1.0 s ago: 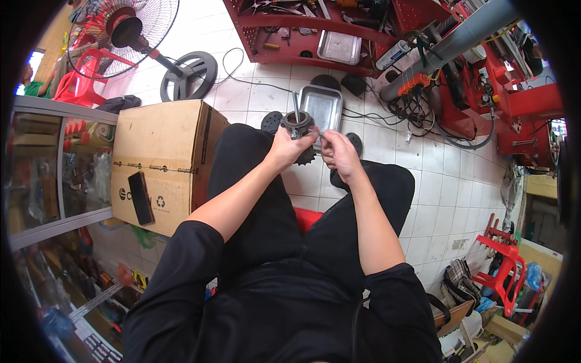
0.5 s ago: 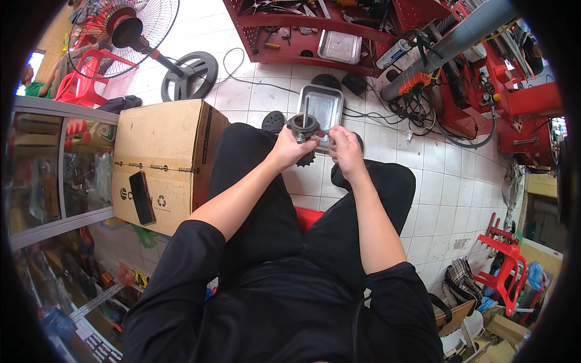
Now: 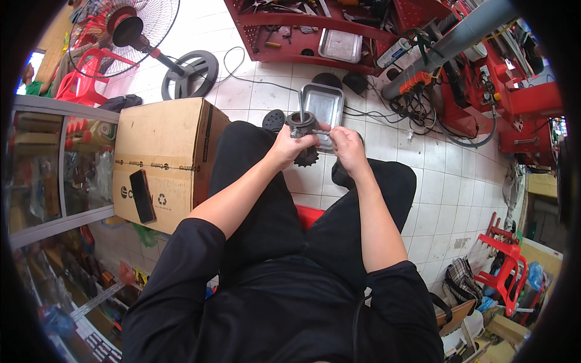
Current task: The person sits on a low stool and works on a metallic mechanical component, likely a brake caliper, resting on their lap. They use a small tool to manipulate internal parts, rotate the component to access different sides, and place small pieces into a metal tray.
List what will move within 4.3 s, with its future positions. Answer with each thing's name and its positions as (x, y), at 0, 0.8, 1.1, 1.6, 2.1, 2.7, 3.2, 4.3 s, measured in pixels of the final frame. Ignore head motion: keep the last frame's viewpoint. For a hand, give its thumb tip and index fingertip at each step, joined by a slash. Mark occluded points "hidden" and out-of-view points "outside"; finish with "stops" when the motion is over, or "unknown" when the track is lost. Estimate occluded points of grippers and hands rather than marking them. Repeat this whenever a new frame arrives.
small silver wrench: (325, 133) (331, 140) (336, 136) (328, 138) (332, 129) (329, 140) (346, 127) (332, 136)
right hand: (333, 130)/(329, 142) (339, 132)/(340, 142) (342, 133)/(343, 145) (333, 136)/(332, 147) (336, 130)/(335, 143) (337, 133)/(340, 147) (350, 125)/(350, 139) (344, 130)/(342, 142)

